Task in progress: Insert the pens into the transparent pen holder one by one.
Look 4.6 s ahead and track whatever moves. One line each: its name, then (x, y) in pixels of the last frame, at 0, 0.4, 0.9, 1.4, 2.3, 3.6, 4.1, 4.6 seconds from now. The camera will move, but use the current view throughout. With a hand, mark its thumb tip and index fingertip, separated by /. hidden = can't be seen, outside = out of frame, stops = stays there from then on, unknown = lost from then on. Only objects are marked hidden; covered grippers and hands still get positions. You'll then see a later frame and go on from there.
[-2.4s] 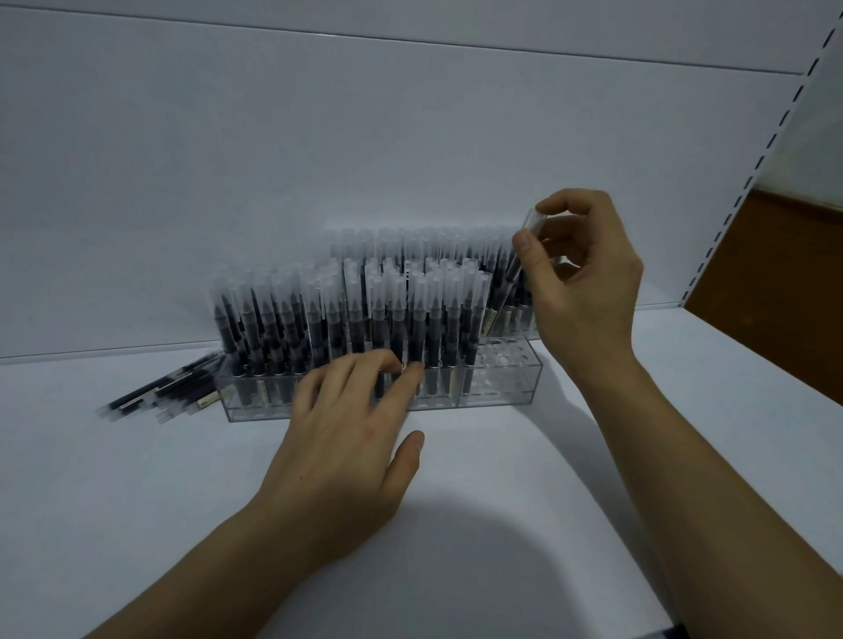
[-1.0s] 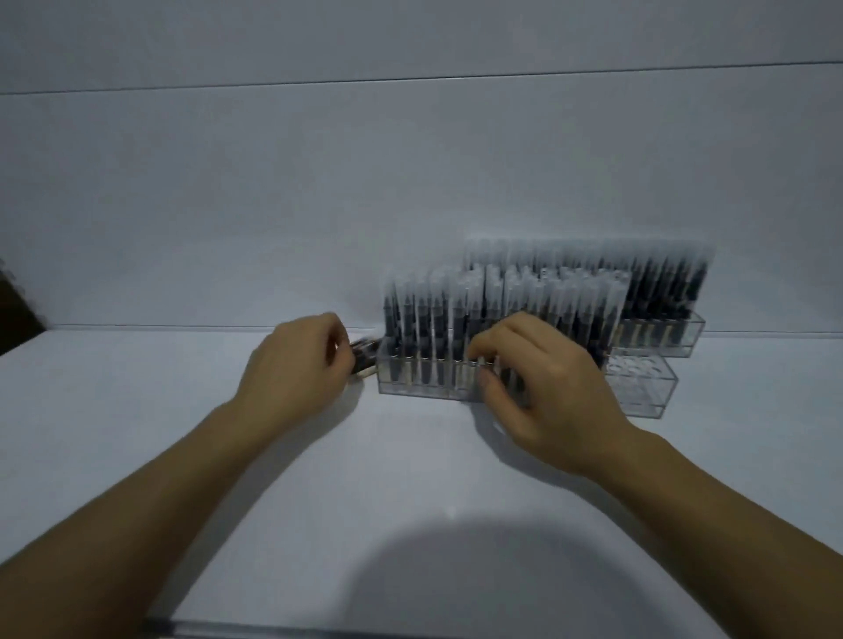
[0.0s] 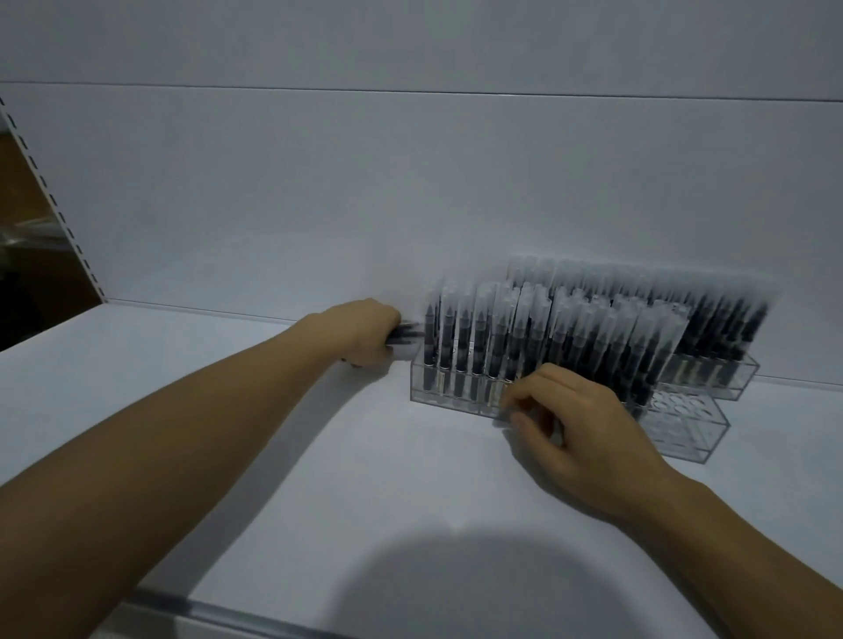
bunch of black pens with clear caps: (398, 335) (402, 303) (597, 388) (578, 395) (554, 363) (544, 417) (545, 395) (512, 360)
black pen with clear cap: hidden hidden hidden hidden (614, 345) (598, 332) (582, 331) hidden
left hand: (389, 345)/(384, 341) (435, 299)/(425, 319) (613, 420)/(606, 425) (587, 424)/(572, 438) (542, 393)/(561, 383) (523, 436)/(576, 401) (536, 424)/(558, 413) (538, 383)/(541, 367)
right hand: (514, 414)/(503, 409) (553, 375)/(543, 371) (745, 301)/(738, 297) (653, 341)/(652, 333) (657, 320)/(656, 311) (586, 298)/(633, 283) (606, 303)/(602, 292) (566, 344)/(582, 309)

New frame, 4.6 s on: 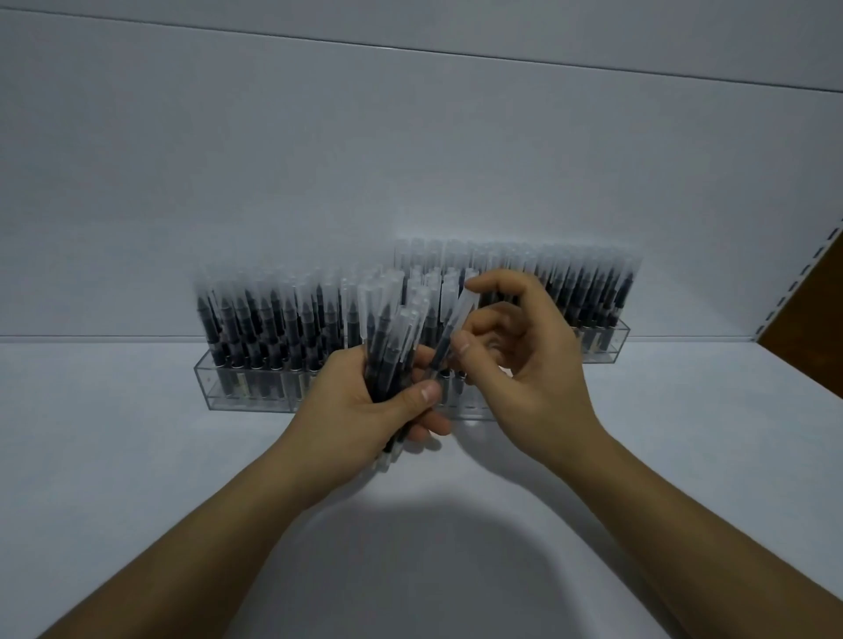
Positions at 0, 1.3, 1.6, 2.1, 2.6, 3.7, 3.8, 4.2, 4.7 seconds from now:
bunch of black pens with clear caps: (390, 369) (432, 424) (436, 429) (422, 388) (417, 376) (439, 437) (442, 440) (447, 439) (448, 436)
black pen with clear cap: (441, 356) (480, 332) (473, 334) (471, 329) hidden hidden hidden hidden hidden
black pen with clear cap: hidden hidden hidden hidden (441, 363) (545, 309) (540, 303) (519, 302) (487, 327)
left hand: (430, 383)/(432, 363) (384, 438)/(435, 402) (383, 439)/(435, 402) (440, 402)/(452, 398) (451, 396)/(469, 387) (382, 448)/(439, 388) (382, 455)/(443, 398) (407, 423)/(467, 365) (407, 423)/(469, 365)
right hand: (455, 336)/(468, 296) (490, 309)/(501, 273) (483, 312)/(489, 276) (500, 317)/(493, 287) (469, 331)/(462, 317) (560, 260)/(585, 270) (555, 266)/(582, 270) (529, 280)/(558, 267) (484, 304)/(495, 273)

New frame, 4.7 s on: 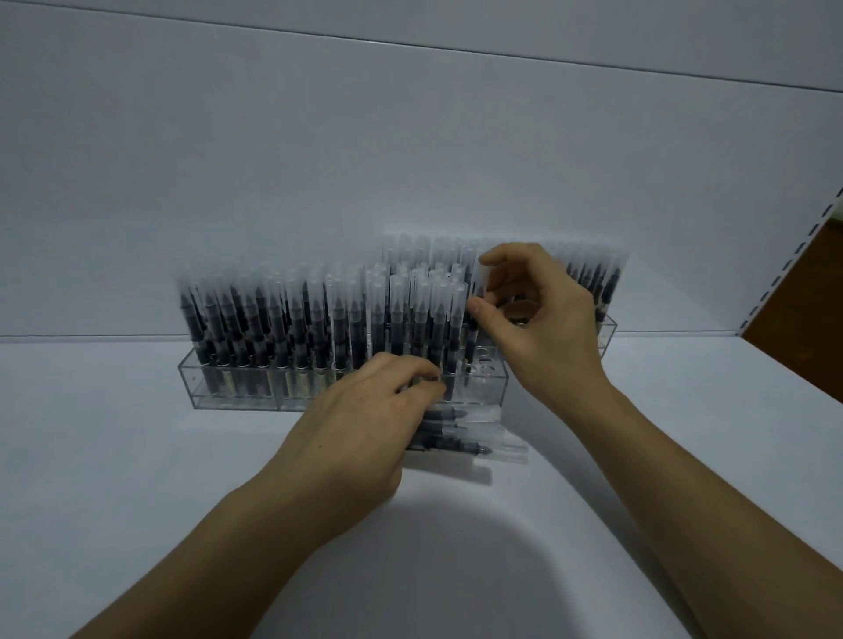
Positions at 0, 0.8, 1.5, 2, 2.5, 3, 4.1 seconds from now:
bunch of black pens with clear caps: (436, 432) (403, 371) (387, 365) (425, 403) (432, 400) (431, 400) (407, 364)
black pen with clear cap: hidden (422, 361) (452, 345) (532, 295) (531, 296) (489, 308) hidden
left hand: (395, 419)/(457, 361) (434, 416)/(473, 346) (415, 364)/(438, 344) (397, 410)/(452, 336) (392, 409)/(443, 351) (391, 409)/(445, 349) (432, 375)/(446, 385)
right hand: (472, 301)/(482, 269) (440, 339)/(438, 294) (477, 314)/(463, 305) (562, 248)/(570, 233) (553, 264)/(585, 252) (484, 281)/(514, 248) (445, 337)/(442, 336)

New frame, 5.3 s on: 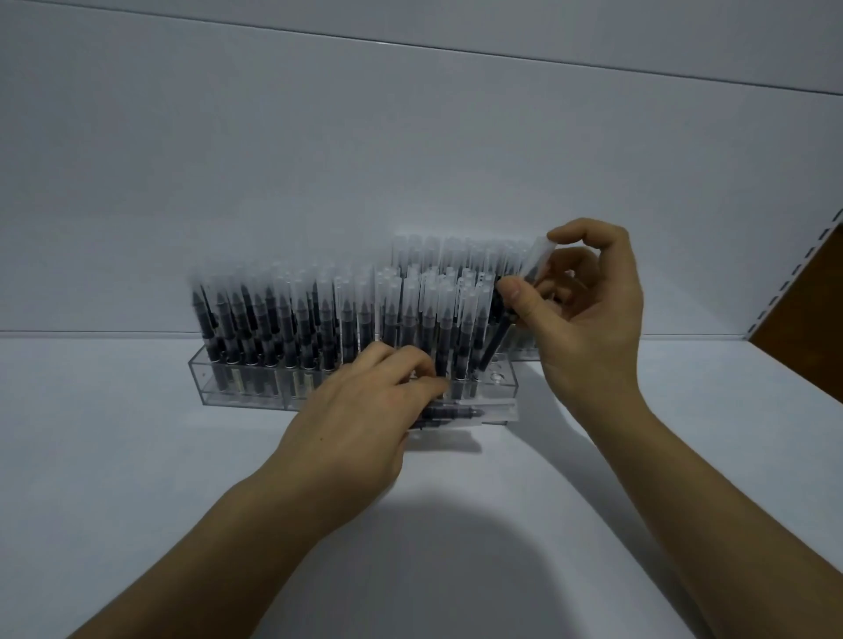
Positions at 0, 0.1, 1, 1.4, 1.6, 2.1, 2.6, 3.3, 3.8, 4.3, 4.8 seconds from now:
bunch of black pens with clear caps: (432, 412) (433, 413) (419, 375) (412, 351) (420, 354) (446, 408) (451, 411) (448, 404) (423, 370) hidden hidden
black pen with clear cap: hidden hidden (428, 368) (463, 352) (486, 341) (565, 301) (524, 303) (502, 330) hidden hidden hidden
black pen with clear cap: hidden hidden hidden hidden hidden hidden hidden hidden (457, 336) (502, 307) (542, 300)
black pen with clear cap: hidden hidden hidden hidden hidden hidden hidden hidden hidden (421, 385) (435, 413)
left hand: (398, 412)/(456, 370) (399, 410)/(454, 370) (452, 387)/(446, 394) (433, 365)/(462, 345) (415, 366)/(453, 336) (407, 425)/(461, 374) (410, 427)/(464, 375) (413, 419)/(466, 368) (438, 380)/(459, 407) (411, 390)/(459, 341) (413, 414)/(462, 373)
right hand: (502, 282)/(552, 244) (486, 293)/(536, 251) (460, 339)/(456, 301) (485, 303)/(496, 296) (544, 263)/(560, 250) (590, 241)/(611, 234) (534, 251)/(557, 241) (516, 280)/(513, 275) (477, 322)/(466, 289) (549, 267)/(574, 234) (561, 263)/(582, 239)

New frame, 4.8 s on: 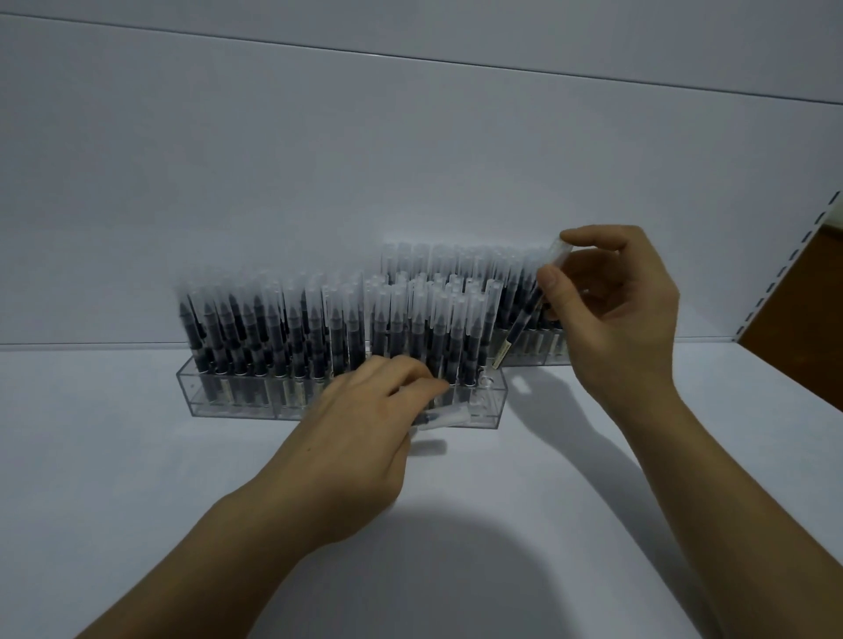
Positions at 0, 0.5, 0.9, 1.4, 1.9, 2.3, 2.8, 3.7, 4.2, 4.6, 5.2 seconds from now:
transparent pen holder: (341, 387) (341, 387) (341, 387) (341, 387) (341, 387) (341, 387) (341, 387) (233, 386) (207, 365) (223, 350) (221, 346)
black pen with clear cap: (529, 306) (498, 333) (489, 347) hidden hidden hidden hidden hidden hidden hidden hidden
black pen with clear cap: (424, 420) (425, 424) (423, 423) (415, 404) (478, 348) (532, 319) (500, 343) hidden hidden hidden hidden
left hand: (403, 422)/(451, 380) (401, 424)/(450, 389) (403, 422)/(452, 390) (418, 413)/(453, 399) (446, 435)/(451, 378) (444, 436)/(453, 371) (444, 439)/(453, 370) (324, 431)/(337, 369) (303, 402)/(309, 339) (300, 397)/(311, 332) (301, 395)/(312, 337)
right hand: (547, 269)/(567, 245) (501, 305)/(512, 276) (496, 312)/(500, 288) (454, 367)/(446, 347) (524, 285)/(536, 279) (578, 252)/(581, 249) (510, 299)/(515, 287) (465, 344)/(455, 341) (439, 375)/(431, 374) (434, 381)/(424, 352) (437, 393)/(433, 352)

